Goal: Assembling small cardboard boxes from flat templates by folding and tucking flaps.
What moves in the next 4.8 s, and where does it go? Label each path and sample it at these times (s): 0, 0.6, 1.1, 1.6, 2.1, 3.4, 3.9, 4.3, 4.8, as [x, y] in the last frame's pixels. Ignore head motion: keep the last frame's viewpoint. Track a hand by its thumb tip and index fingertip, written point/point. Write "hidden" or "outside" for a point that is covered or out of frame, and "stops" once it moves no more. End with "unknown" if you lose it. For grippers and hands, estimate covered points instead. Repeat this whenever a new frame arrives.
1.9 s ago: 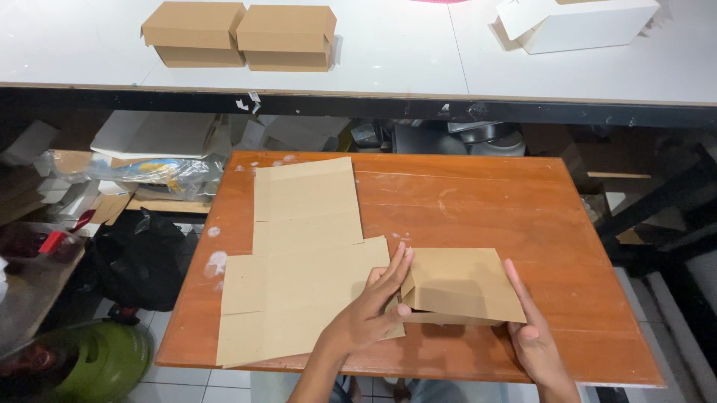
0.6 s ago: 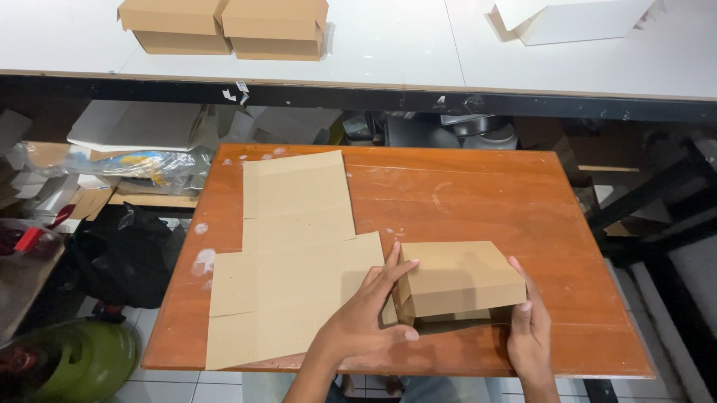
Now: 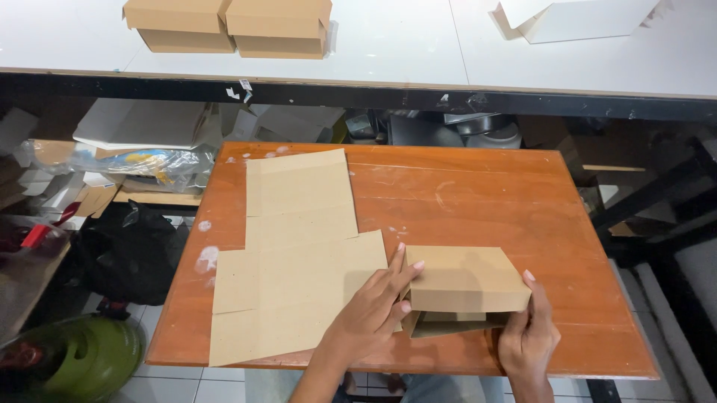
brown cardboard clamshell box: [464, 289] [466, 286] [465, 285] [449, 278] [456, 279] [456, 272] stops
left hand: [407, 301]/[419, 264] [388, 304]/[428, 280] [388, 311]/[436, 287] [367, 300]/[414, 270] [416, 326]/[420, 269] [404, 293]/[410, 268] [408, 306]/[397, 281] [405, 306]/[401, 299] [411, 311]/[401, 292]
right hand: [522, 302]/[531, 278] [525, 302]/[527, 280] [526, 300]/[524, 279] [505, 309]/[499, 280] [504, 325]/[506, 289] [507, 311]/[508, 276] [508, 306]/[508, 272] stops

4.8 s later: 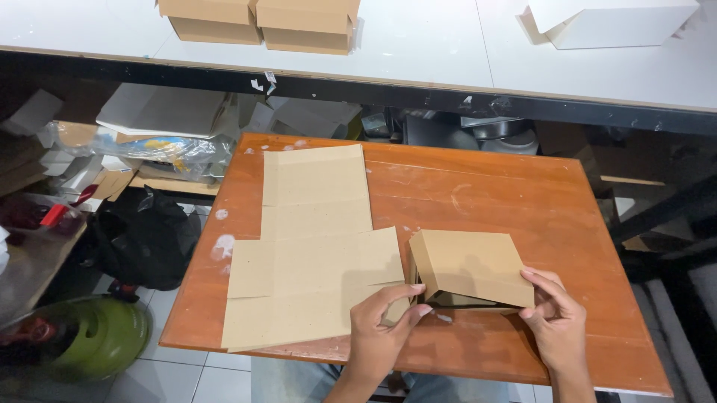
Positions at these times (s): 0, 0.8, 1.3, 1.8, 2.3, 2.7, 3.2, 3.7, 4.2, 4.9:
left hand: [427, 308]/[419, 289] [428, 291]/[413, 263] [406, 265]/[419, 261] [415, 277]/[424, 282] [424, 283]/[419, 263] [420, 282]/[414, 255] [431, 311]/[427, 268] [420, 293]/[429, 261] [422, 291]/[430, 270] [421, 289]/[432, 268]

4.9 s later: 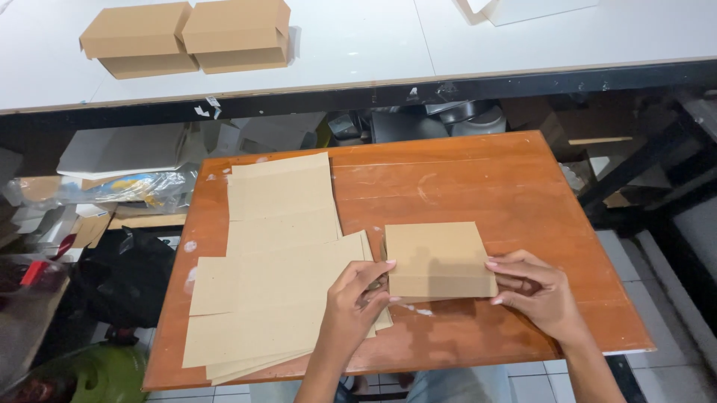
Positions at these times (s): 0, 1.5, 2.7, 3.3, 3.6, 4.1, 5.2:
left hand: [389, 290]/[396, 267] [386, 286]/[394, 258] [401, 289]/[386, 240] [392, 296]/[384, 243] [387, 256]/[385, 235] [403, 355]/[385, 238] [415, 299]/[403, 239]
right hand: [491, 299]/[490, 265] [486, 291]/[491, 261] [493, 283]/[502, 252] [506, 276]/[506, 240] [502, 255]/[502, 227] [501, 242]/[491, 222] [517, 275]/[500, 249]

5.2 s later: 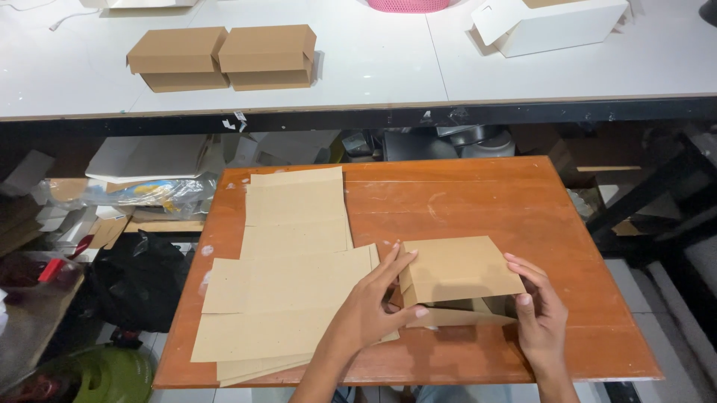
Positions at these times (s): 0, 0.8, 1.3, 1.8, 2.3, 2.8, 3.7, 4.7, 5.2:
left hand: [424, 312]/[414, 253] [425, 317]/[415, 263] [421, 319]/[417, 266] [418, 318]/[420, 272] [417, 316]/[422, 270] [412, 315]/[418, 261] [407, 296]/[411, 252] [411, 316]/[414, 275] [405, 303]/[407, 277]
right hand: [525, 293]/[509, 268] [517, 288]/[514, 270] [518, 315]/[515, 294] [528, 299]/[517, 284] [532, 318]/[535, 286] [506, 317]/[516, 283] [510, 312]/[520, 288] [513, 308]/[525, 287] [511, 307]/[527, 284]

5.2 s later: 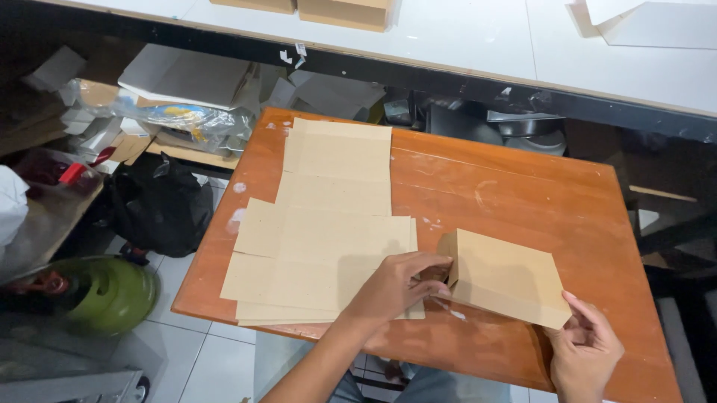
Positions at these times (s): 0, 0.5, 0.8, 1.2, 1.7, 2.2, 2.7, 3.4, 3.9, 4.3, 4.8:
brown cardboard clamshell box: [506, 279] [500, 271] [498, 274] [499, 276] [497, 270] [501, 272] [500, 273] [499, 267] [499, 265] stops
left hand: [446, 287]/[451, 261] [442, 289]/[436, 261] [431, 280]/[449, 245] [431, 281]/[447, 261] [432, 281]/[452, 257] [439, 291]/[450, 254] [435, 284]/[448, 255] [439, 277]/[453, 252] stops
right hand: [545, 313]/[567, 295] [547, 294]/[574, 281] [546, 308]/[574, 289] [547, 331]/[567, 298] [553, 308]/[561, 296] [544, 309]/[554, 294] [551, 313]/[554, 294] [537, 314]/[553, 292] [537, 301]/[550, 280] [542, 304]/[533, 301] [542, 300]/[555, 282]

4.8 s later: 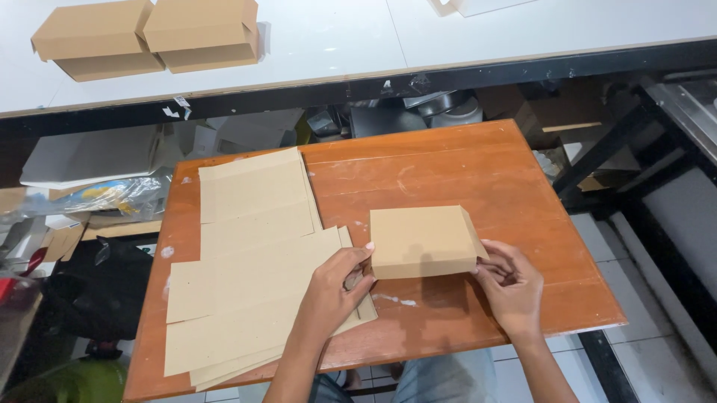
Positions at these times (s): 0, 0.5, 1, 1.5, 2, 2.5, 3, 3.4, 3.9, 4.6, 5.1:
brown cardboard clamshell box: [423, 243] [422, 243] [418, 241] [416, 238] [417, 248] [412, 254] [421, 256] [421, 260] [423, 260] [421, 259] [419, 254]
left hand: [370, 276]/[373, 249] [369, 278]/[371, 248] [384, 274]/[373, 240] [398, 269]/[403, 220] [378, 287]/[386, 235] [374, 286]/[387, 242] [382, 290]/[390, 242] [382, 292]/[390, 248] [382, 290]/[390, 252] [381, 295]/[377, 223] [367, 280]/[365, 220]
right hand: [474, 265]/[481, 244] [474, 264]/[478, 240] [470, 263]/[491, 219] [467, 257]/[483, 202] [460, 247]/[447, 222] [474, 284]/[475, 241] [488, 270]/[489, 244] [489, 272]/[475, 255] [496, 276]/[482, 257] [483, 279]/[476, 259] [474, 272]/[476, 251]

